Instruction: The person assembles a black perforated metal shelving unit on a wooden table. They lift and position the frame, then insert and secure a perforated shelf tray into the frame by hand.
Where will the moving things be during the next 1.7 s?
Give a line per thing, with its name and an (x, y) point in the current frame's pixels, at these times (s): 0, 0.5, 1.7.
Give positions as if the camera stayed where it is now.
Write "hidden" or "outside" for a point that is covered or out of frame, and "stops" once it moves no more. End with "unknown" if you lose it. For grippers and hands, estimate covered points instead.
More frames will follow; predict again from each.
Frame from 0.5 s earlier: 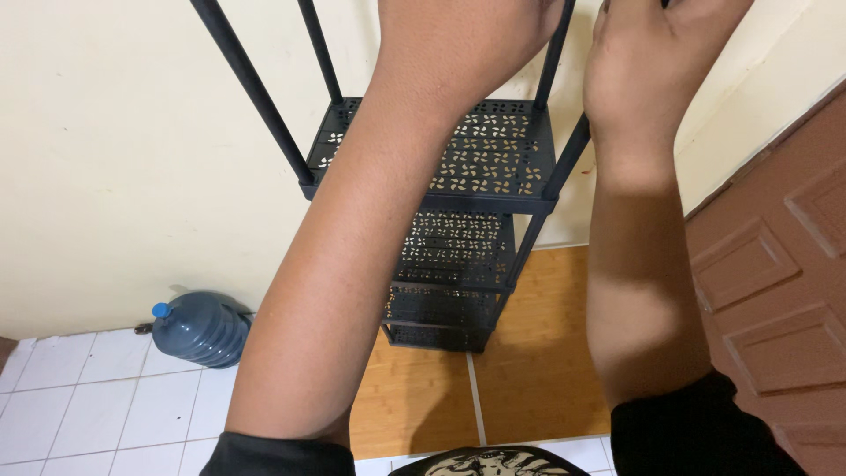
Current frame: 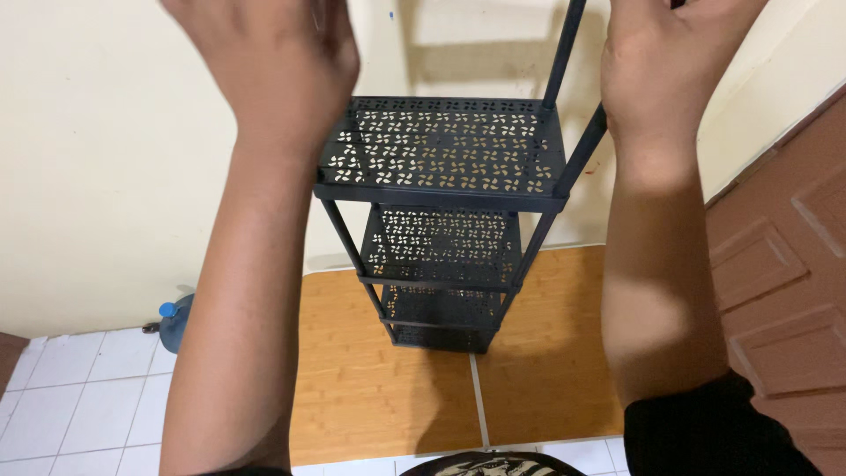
black perforated shelving unit: (446, 185) (424, 198) (462, 194)

